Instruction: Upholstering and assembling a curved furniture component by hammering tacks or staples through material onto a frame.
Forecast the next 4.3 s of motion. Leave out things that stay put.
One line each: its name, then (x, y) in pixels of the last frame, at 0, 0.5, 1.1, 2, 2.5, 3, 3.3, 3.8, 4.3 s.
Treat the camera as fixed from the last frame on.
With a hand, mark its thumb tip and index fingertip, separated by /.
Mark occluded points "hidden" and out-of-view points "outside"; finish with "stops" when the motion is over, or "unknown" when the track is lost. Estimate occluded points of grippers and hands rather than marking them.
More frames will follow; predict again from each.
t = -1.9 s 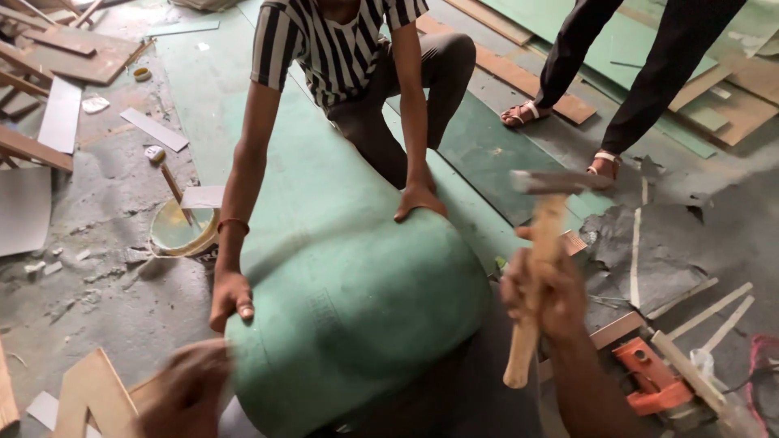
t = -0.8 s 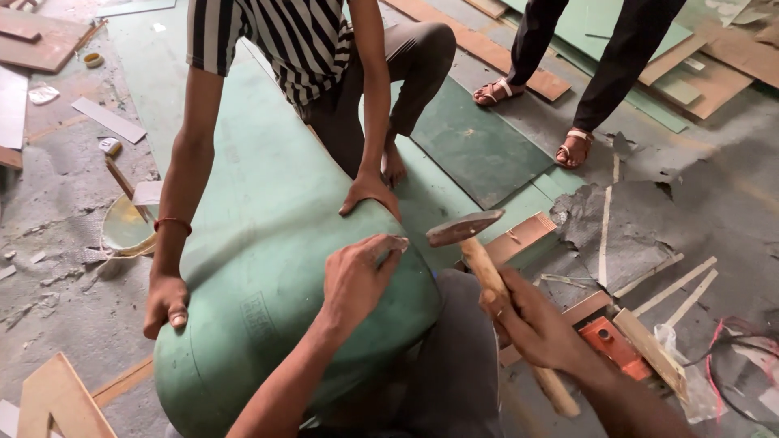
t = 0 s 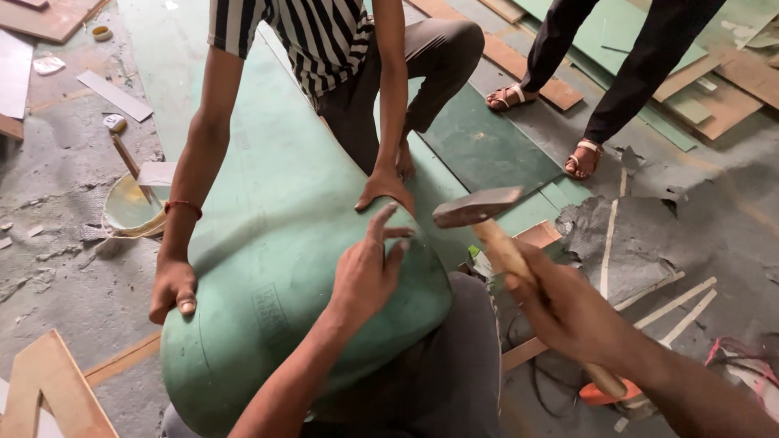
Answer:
hammer with wooden handle: (516, 270) (497, 285) (514, 271) (495, 281) (503, 320) (507, 329) (493, 352) (480, 336) (474, 333)
left hand: (405, 248)/(397, 212) (400, 243)/(398, 214) (401, 241)/(398, 216) (398, 242)/(401, 220) (400, 242)/(403, 221) (401, 241)/(399, 218) (406, 244)/(404, 225) (411, 243)/(408, 224) (395, 247)/(394, 232)
right hand: (504, 284)/(495, 249) (492, 291)/(483, 261) (505, 285)/(500, 262) (485, 291)/(484, 260) (487, 333)/(485, 297) (491, 345)/(488, 333) (481, 359)/(479, 362) (474, 353)/(472, 328) (477, 347)/(477, 328)

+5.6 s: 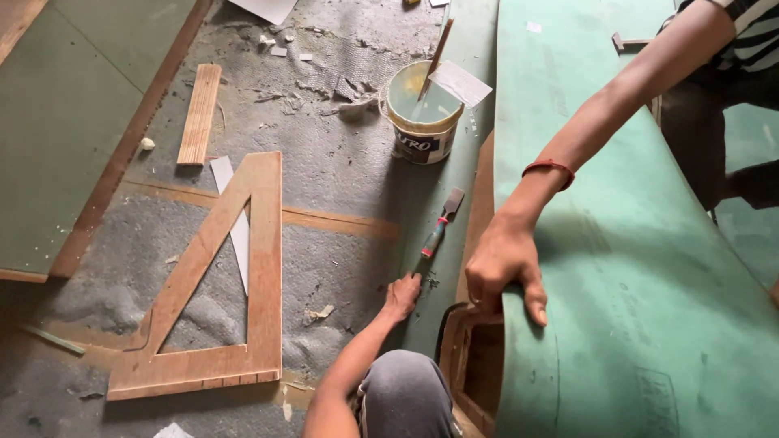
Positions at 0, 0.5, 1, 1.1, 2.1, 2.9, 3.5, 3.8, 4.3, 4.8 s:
small metal nail: hidden hidden hidden (575, 366) outside outside outside outside outside outside
left hand: (419, 289)/(417, 280) (400, 267)/(398, 263) unknown

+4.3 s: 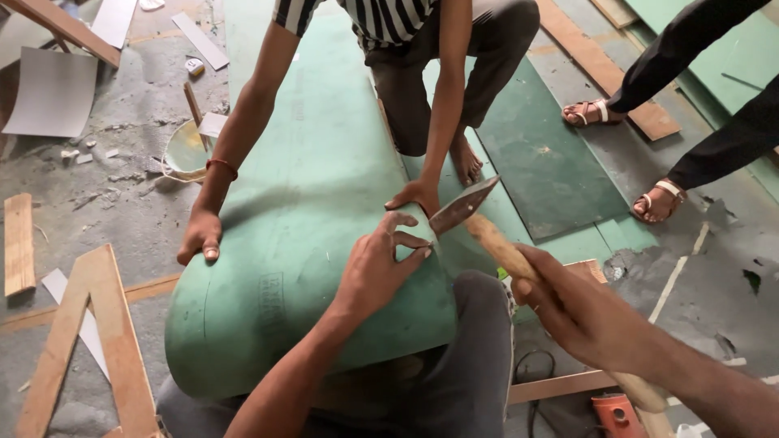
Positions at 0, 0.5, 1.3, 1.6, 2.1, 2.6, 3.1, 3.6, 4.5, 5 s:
hammer with wooden handle: (526, 274) (521, 274) (533, 251) (519, 262) (531, 250) (506, 271) (518, 287) (546, 289) (548, 278) (541, 266)
small metal nail: (327, 253) (327, 253) (327, 253) (327, 253) (327, 253) (328, 245) (329, 239) (330, 233) (434, 221) (436, 224)
left hand: (424, 251)/(411, 221) (424, 252)/(412, 224) (398, 246)/(387, 192) (397, 247)/(390, 196) (397, 247)/(391, 197) (323, 234)/(322, 227) (313, 242)/(331, 239) (312, 232)/(312, 230) (424, 217)/(431, 208) (428, 227)/(430, 214)
right hand: (520, 291)/(505, 246) (504, 286)/(494, 246) (520, 278)/(507, 249) (505, 285)/(489, 243) (519, 266)/(506, 228) (488, 288)/(478, 255) (501, 295)/(496, 271) (540, 308)/(526, 273) (530, 291)/(520, 264) (524, 279)/(513, 253)

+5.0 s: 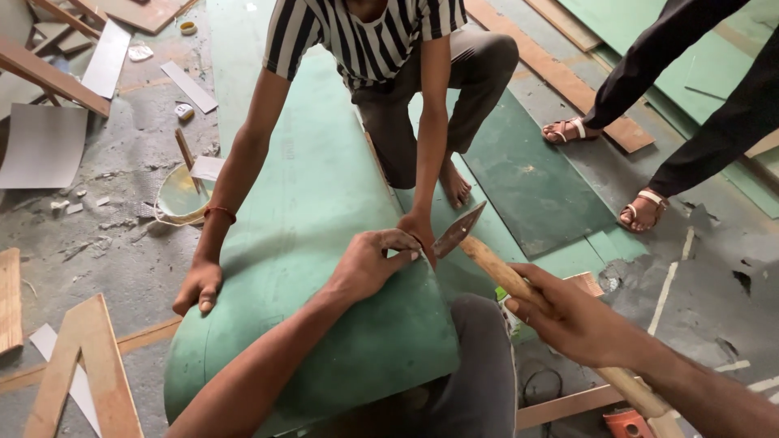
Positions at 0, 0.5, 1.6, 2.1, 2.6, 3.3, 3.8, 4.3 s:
hammer with wooden handle: (523, 292) (513, 272) (501, 230) (503, 255) (499, 247) (488, 276) (489, 249) (496, 264)
left hand: (413, 257)/(415, 244) (415, 263)/(411, 247) (384, 257)/(384, 219) (387, 258)/(389, 222) (384, 256)/(386, 225) (381, 257)/(383, 225) (381, 259)/(380, 226) (380, 253)/(376, 223)
right hand: (508, 306)/(496, 279) (479, 267)/(471, 254) (485, 242)/(474, 220) (482, 256)/(469, 243) (487, 256)/(477, 240) (478, 264)/(471, 246) (464, 262)/(458, 255) (469, 268)/(473, 265)

